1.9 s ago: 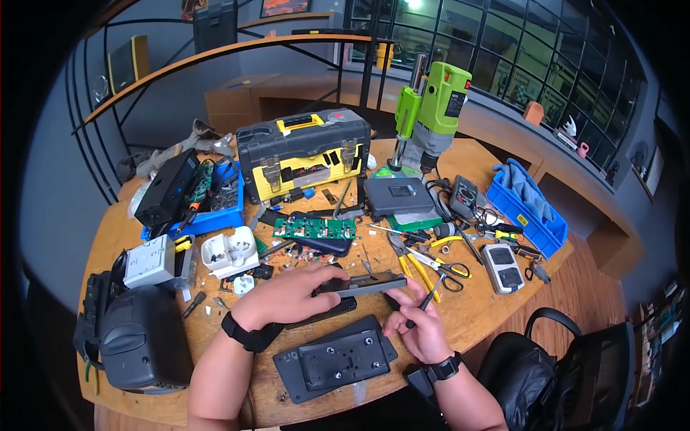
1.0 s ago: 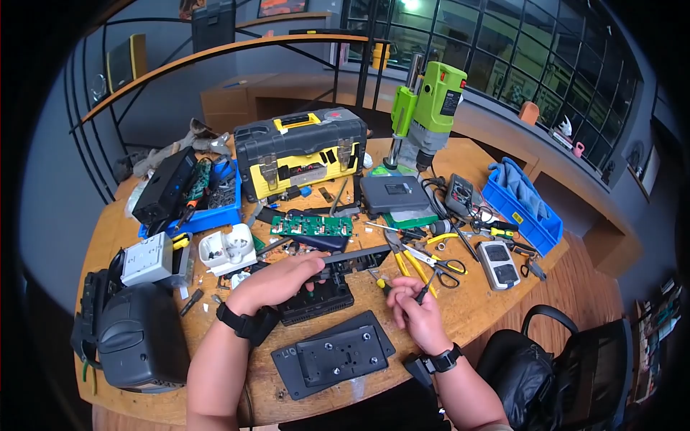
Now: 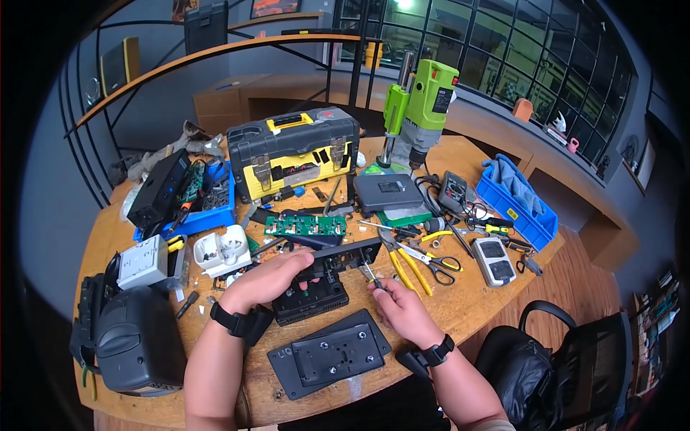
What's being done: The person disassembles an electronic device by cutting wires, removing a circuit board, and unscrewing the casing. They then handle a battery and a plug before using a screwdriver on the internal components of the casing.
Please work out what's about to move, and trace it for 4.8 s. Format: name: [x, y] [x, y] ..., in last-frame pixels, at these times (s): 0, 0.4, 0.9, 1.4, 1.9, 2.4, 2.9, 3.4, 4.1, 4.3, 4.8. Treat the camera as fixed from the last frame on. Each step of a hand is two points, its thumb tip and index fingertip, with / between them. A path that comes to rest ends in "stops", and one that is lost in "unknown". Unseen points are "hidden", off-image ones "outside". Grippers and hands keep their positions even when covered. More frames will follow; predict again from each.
dark grey plastic casing cover: [340, 258] [340, 258] [340, 259] [345, 266] [344, 275] [344, 275] [344, 274] [346, 269] [349, 260] stops
left hand: [308, 254]/[315, 275] [308, 255]/[316, 276] [309, 257]/[315, 275] [316, 276]/[327, 265] [320, 305]/[335, 266] [319, 305]/[336, 268] [317, 301]/[335, 267] [320, 291]/[335, 266] [330, 279]/[334, 261] stops

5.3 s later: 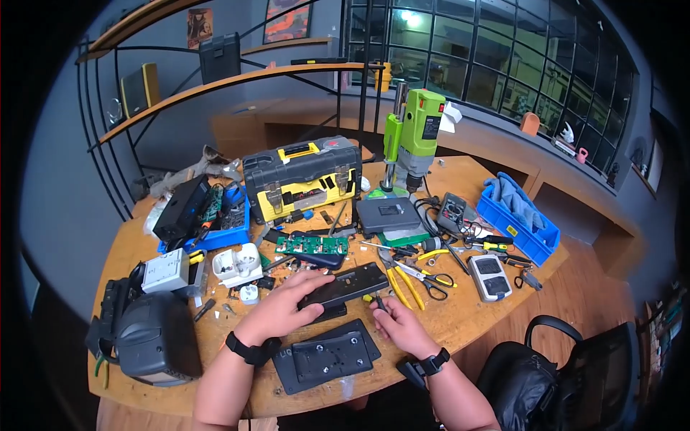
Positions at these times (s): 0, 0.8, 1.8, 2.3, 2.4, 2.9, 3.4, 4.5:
dark grey plastic casing cover: [343, 288] [330, 354] [327, 354] [327, 345] [330, 344] [328, 335] [331, 340] [328, 332]
black-handled screwdriver: [379, 304] [426, 332] [401, 350] [406, 343] [406, 344] [408, 345] [407, 345] [391, 330]
left hand: [318, 312]/[330, 280] [309, 387]/[316, 346] [304, 382]/[314, 339] [304, 366]/[313, 337] [305, 365]/[316, 338] [301, 355]/[311, 330] [306, 358]/[317, 332] [289, 346]/[306, 326]
right hand: [374, 314]/[369, 310] [415, 336]/[413, 331] [380, 361]/[374, 323] [386, 344]/[377, 334] [385, 346]/[377, 337] [385, 347]/[378, 341] [385, 348]/[379, 342] [366, 330]/[364, 308]

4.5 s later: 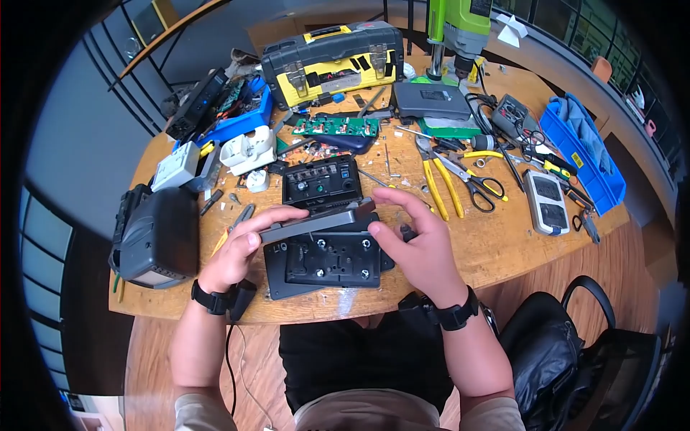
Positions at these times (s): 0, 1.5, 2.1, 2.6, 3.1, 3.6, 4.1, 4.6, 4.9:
dark grey plastic casing cover: [318, 221] [323, 246] [328, 257] [326, 255] [328, 256] [327, 256] [327, 257] [327, 250] [329, 234]
black-handled screwdriver: [408, 233] [401, 248] [403, 267] [402, 275] [393, 276] [389, 277] [390, 272] [389, 252] [386, 227]
black mounting base plate: [328, 260] [328, 260] [328, 260] [328, 260] [328, 260] [328, 260] [329, 270] [328, 274] [331, 262]
left hand: [254, 233]/[300, 214] [288, 280]/[314, 231] [291, 288]/[319, 238] [289, 287]/[315, 234] [295, 287]/[313, 232] [304, 291]/[311, 234] [305, 297]/[303, 233] [300, 292]/[297, 231] [302, 275]/[298, 220]
right hand: [371, 226]/[375, 194] [381, 250]/[373, 217] [385, 267]/[376, 232] [370, 286]/[374, 232] [367, 290]/[370, 236] [367, 291]/[368, 240] [370, 288]/[370, 239] [373, 276]/[367, 221] [376, 257]/[364, 193]

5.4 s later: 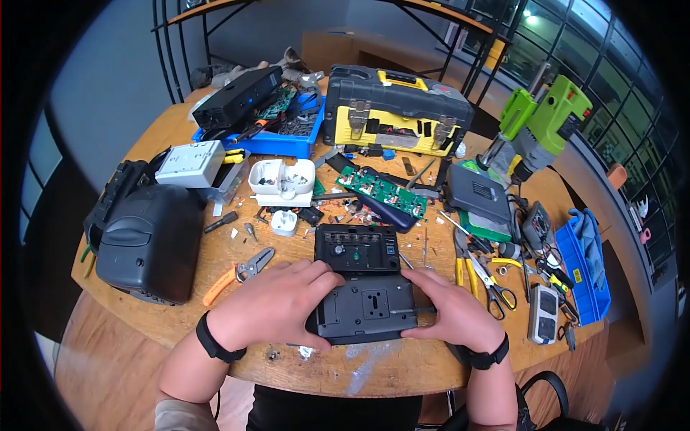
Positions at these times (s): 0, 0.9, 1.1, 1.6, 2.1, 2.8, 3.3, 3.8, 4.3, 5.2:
black-handled screwdriver: [423, 310] [423, 312] [425, 311] [452, 287] [416, 259] [402, 282] [385, 268] [365, 257] [359, 266] [380, 265]
right hand: [404, 335]/[405, 273] [402, 337]/[404, 272] [402, 336]/[404, 272] [436, 309]/[437, 276] [402, 267]/[411, 256] [391, 286]/[398, 276] [373, 273]/[378, 261] [360, 264]/[350, 237] [356, 280]/[340, 248] [372, 275]/[375, 255]

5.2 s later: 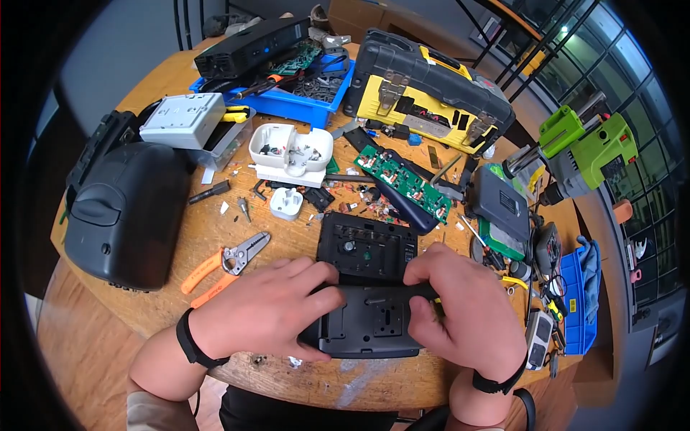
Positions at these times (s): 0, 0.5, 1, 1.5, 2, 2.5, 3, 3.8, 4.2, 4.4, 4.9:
black-handled screwdriver: [412, 293] [416, 295] [413, 300] [413, 302] [409, 304] [413, 305] [419, 301] [422, 302] [424, 300] [423, 297] [416, 296]
left hand: [323, 356]/[336, 301] [324, 356]/[351, 306] stops
right hand: [399, 303]/[408, 281] [412, 305]/[420, 287] [402, 309]/[418, 293] [410, 310]/[410, 293] [402, 312]/[400, 297] [399, 316]/[415, 306] [416, 309]/[423, 294] [418, 311]/[424, 295] [414, 309]/[431, 294] [413, 301]/[431, 287] [410, 302]/[421, 282]

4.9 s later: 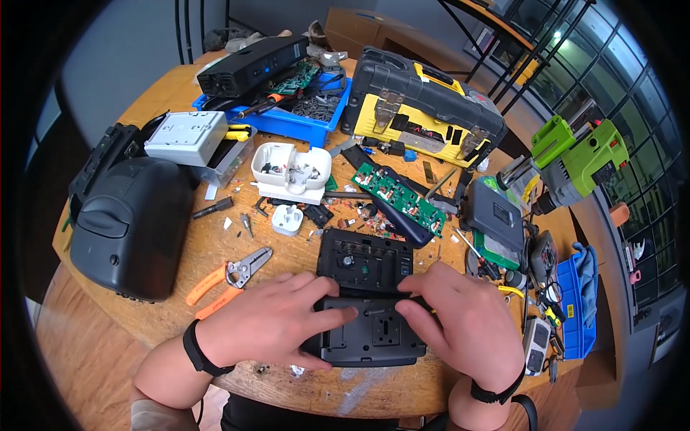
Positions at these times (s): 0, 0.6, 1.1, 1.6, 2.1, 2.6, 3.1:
right hand: [405, 311]/[415, 293] [404, 318]/[403, 292] [410, 318]/[408, 293] [406, 320]/[405, 296] [407, 324]/[400, 295] [396, 322]/[405, 303] [406, 318]/[407, 293]

